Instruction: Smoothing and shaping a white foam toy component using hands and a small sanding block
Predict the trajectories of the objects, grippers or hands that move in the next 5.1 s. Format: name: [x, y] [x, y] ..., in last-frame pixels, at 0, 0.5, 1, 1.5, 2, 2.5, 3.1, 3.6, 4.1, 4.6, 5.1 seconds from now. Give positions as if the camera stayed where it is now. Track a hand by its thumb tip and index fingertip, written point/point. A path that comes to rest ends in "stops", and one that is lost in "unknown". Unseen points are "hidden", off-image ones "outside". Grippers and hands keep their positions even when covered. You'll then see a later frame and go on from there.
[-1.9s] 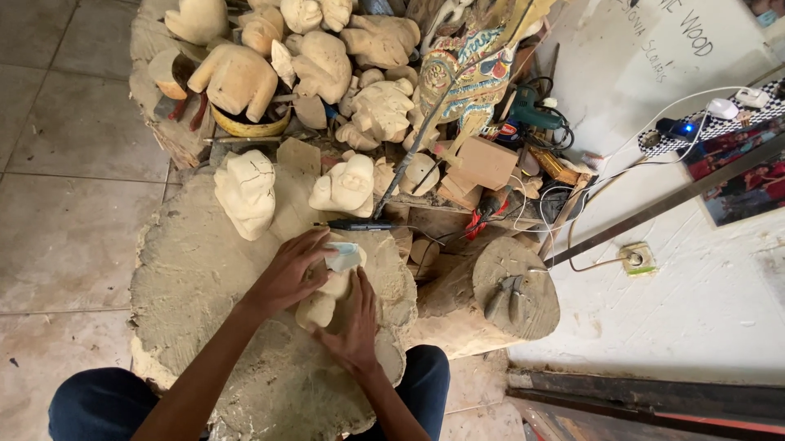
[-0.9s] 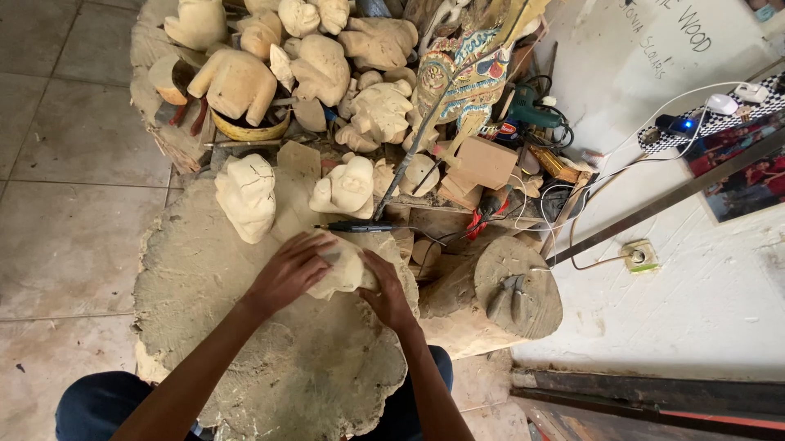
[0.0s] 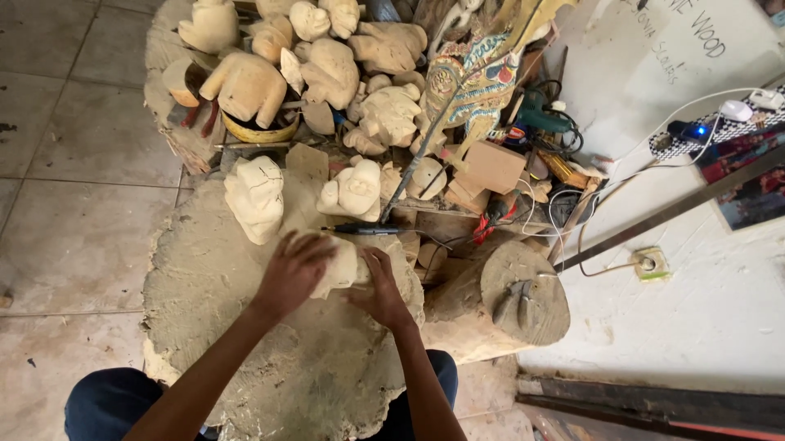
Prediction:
left hand: [328, 260]/[338, 252] [318, 259]/[331, 248] [324, 261]/[332, 250] [323, 258]/[331, 248] [321, 254]/[328, 245] [331, 265]/[340, 261] [327, 253]/[332, 248] [332, 248]/[335, 247] [335, 252]/[337, 252] [338, 273]/[347, 267] [335, 273]/[344, 267]
right hand: [343, 300]/[359, 250] [360, 272]/[362, 255] stops

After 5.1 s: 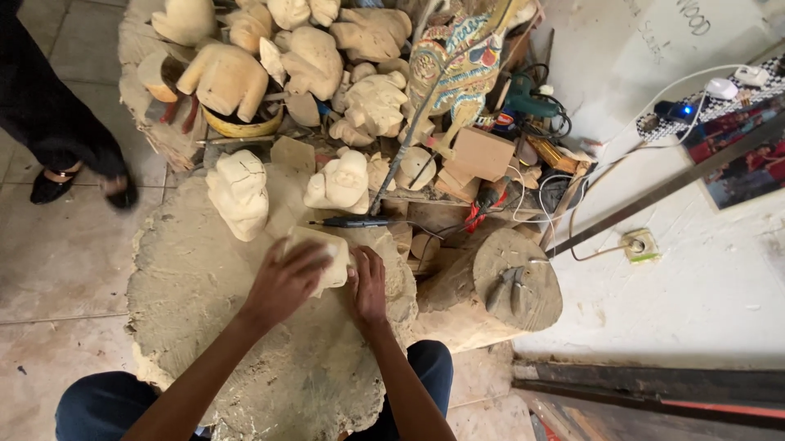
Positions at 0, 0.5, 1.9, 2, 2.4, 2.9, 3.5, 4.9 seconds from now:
small pale blue sanding pad: [329, 250] [330, 257] [329, 248] [332, 251] [323, 241] [312, 228] hidden hidden
left hand: [324, 268]/[333, 262] [329, 272]/[337, 265] [321, 267]/[332, 256] [324, 275]/[338, 262] [313, 252]/[322, 240] [312, 247]/[319, 235] [321, 253]/[330, 246] [316, 246]/[322, 236]

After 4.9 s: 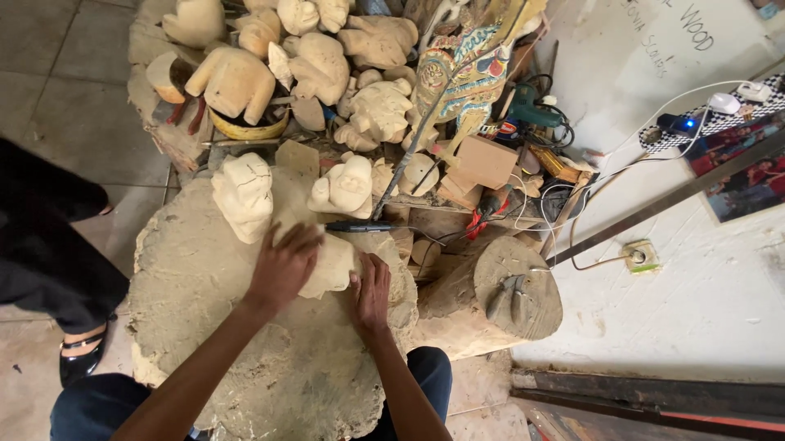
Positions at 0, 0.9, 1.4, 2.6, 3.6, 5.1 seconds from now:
small pale blue sanding pad: hidden hidden hidden [327, 242] [337, 253] [320, 265]
left hand: [319, 249]/[325, 240] [335, 272]/[341, 267] [335, 274]/[343, 269] [320, 262]/[328, 252] [329, 273]/[339, 266] [314, 291]/[334, 277]

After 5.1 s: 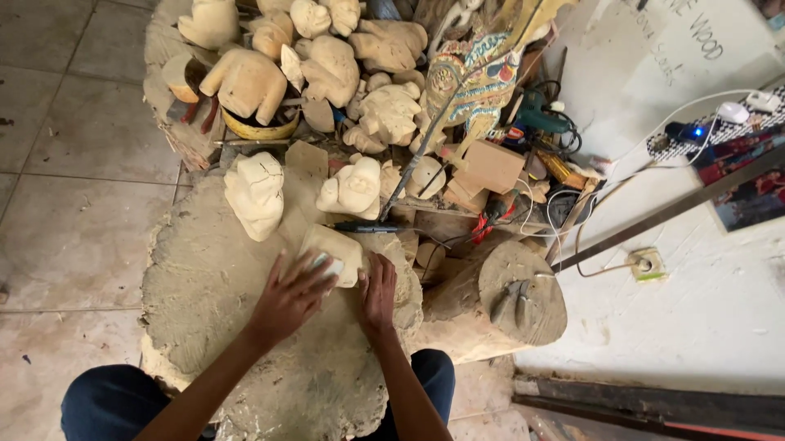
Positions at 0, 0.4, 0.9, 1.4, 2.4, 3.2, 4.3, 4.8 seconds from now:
small pale blue sanding pad: [328, 265] [321, 256] [326, 258] [326, 264] [326, 261] [340, 271] [325, 245] [339, 249]
left hand: [321, 290]/[341, 276] [315, 279]/[328, 264] [318, 277]/[336, 263] [320, 289]/[335, 275] [317, 281]/[333, 267] [329, 289]/[342, 278] [332, 286]/[317, 226] [311, 288]/[317, 214]
right hand: [362, 274]/[368, 253] [362, 274]/[368, 254] [361, 274]/[367, 254] [362, 274]/[367, 254] [361, 275]/[367, 256] [364, 273]/[368, 253] [349, 270]/[365, 237] [363, 249]/[360, 249]

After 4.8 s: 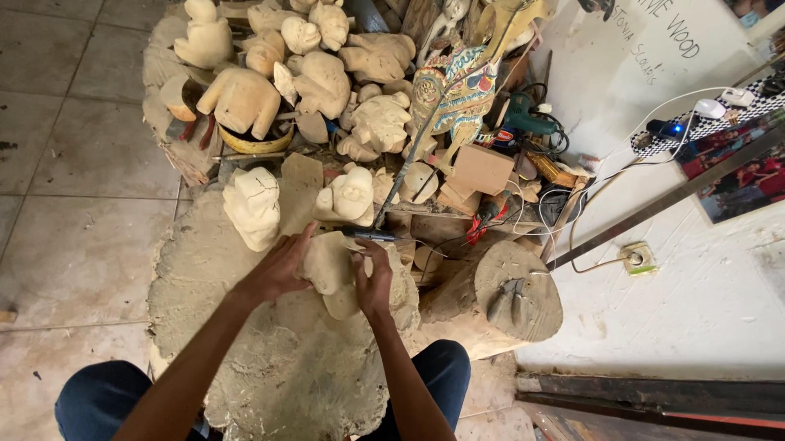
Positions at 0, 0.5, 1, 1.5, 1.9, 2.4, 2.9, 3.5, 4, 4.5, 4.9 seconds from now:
pale carved toy figure: [331, 273] [329, 279] [325, 279] stops
small pale blue sanding pad: [336, 255] [350, 259] [364, 263] [353, 263] [351, 257] [354, 255] [351, 256] [347, 258] [346, 254] [354, 251] [348, 254]
left hand: [310, 292]/[313, 221] [339, 303]/[324, 229] [356, 295]/[323, 229] [340, 306]/[331, 236] [338, 302]/[330, 235] [342, 297]/[330, 231] [347, 302]/[337, 237] [343, 297]/[328, 234] [343, 295]/[325, 232] stops
right hand: [359, 254]/[356, 254] [351, 269]/[344, 256] [369, 265]/[359, 255] [356, 270]/[351, 259] [357, 267]/[350, 255] [361, 263]/[352, 253] [367, 262]/[360, 256] [351, 266]/[344, 256] [352, 261]/[344, 252] stops

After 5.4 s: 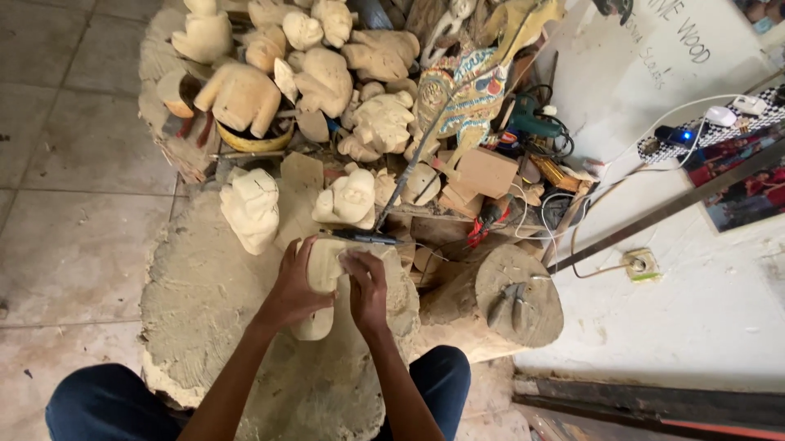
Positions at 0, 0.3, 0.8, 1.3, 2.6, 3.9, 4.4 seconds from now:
right hand: [350, 267]/[342, 257] [354, 258]/[348, 248] [359, 260]/[349, 248] [358, 270]/[351, 258] stops

